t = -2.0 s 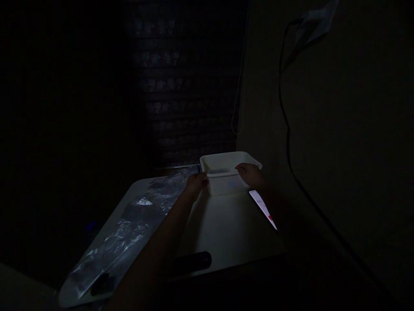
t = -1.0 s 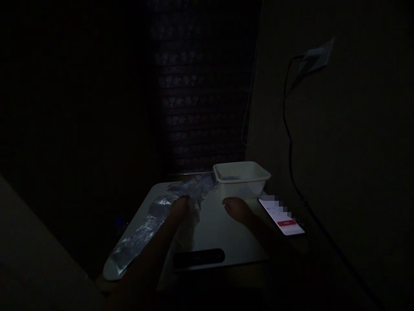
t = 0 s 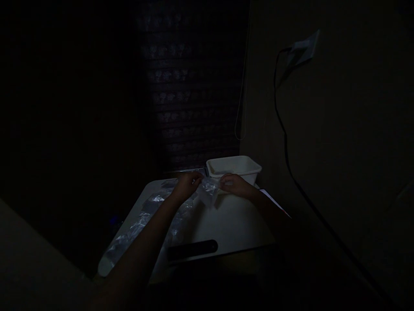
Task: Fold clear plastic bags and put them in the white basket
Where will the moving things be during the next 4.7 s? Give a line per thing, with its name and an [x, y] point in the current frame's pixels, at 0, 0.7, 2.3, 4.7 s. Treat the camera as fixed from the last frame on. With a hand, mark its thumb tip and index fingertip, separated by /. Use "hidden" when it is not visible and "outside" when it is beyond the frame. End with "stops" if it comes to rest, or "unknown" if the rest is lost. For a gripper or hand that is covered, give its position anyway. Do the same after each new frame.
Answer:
clear plastic bag: [206, 192] [214, 192] [227, 226] [226, 228]
left hand: [201, 179]/[205, 180] [200, 169]/[199, 172] unknown
right hand: [219, 187]/[220, 189] [227, 183]/[228, 185] [247, 214]/[247, 219] [229, 201]/[228, 204]

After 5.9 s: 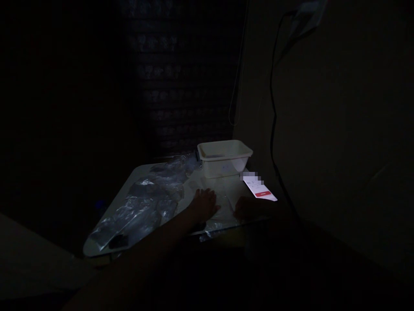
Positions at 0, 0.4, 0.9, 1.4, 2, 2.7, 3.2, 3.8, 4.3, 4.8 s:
clear plastic bag: [221, 208] [221, 210] [223, 210] [224, 210] [223, 211] [218, 209] [213, 191] [209, 192] [208, 195] [208, 195]

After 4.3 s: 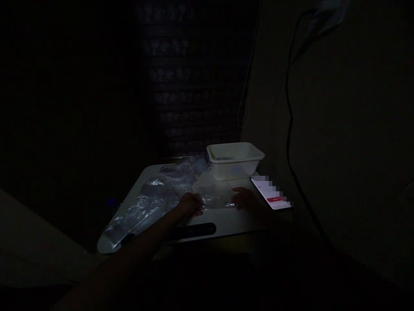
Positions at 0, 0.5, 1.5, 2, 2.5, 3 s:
clear plastic bag: [217, 197] [217, 198] [220, 199] [220, 198] [220, 197] [227, 197]
left hand: [202, 204]/[202, 206] [202, 205]/[202, 208] [218, 207]/[211, 193] [219, 200]/[215, 190] [219, 204]/[210, 191] [229, 217]/[226, 216]
right hand: [235, 196]/[233, 192] [235, 202]/[231, 193] [224, 204]/[223, 194] [223, 195]/[220, 188] [223, 198]/[224, 189] [233, 196]/[230, 188]

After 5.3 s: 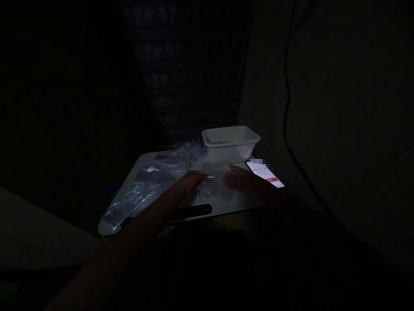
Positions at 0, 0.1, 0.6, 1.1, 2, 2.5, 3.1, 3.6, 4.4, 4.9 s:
clear plastic bag: [219, 180] [217, 182] [213, 177] [216, 182] [211, 185] [212, 185] [214, 183] stops
right hand: [230, 170]/[225, 176] [230, 175]/[226, 175] [229, 177]/[226, 175] [233, 176]/[230, 175] [209, 184]/[207, 176] [205, 187]/[204, 178] [219, 182]/[218, 174] [230, 181]/[226, 178] [212, 183]/[212, 175] [227, 182]/[224, 176]

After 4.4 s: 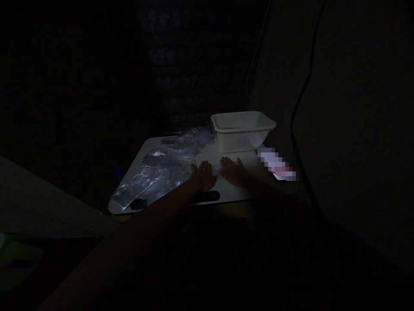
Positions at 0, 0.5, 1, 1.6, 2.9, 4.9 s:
clear plastic bag: [221, 170] [223, 170] [223, 170] [222, 170] [221, 157] [221, 166]
right hand: [219, 171]/[219, 162] [235, 170]/[231, 164] [234, 161]/[232, 162] [226, 159]/[225, 160] [223, 161]/[222, 162] [233, 168]/[229, 164]

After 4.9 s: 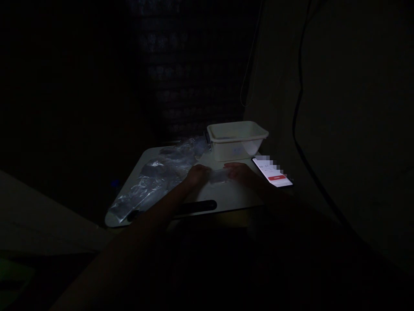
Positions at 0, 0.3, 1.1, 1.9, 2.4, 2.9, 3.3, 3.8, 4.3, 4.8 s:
right hand: [229, 176]/[225, 172] [232, 167]/[226, 164] [213, 182]/[212, 174] [226, 180]/[225, 173] [224, 178]/[219, 169] [216, 180]/[216, 172] [224, 179]/[224, 170] [226, 174]/[223, 170] [220, 174]/[219, 176] [222, 168]/[224, 169]

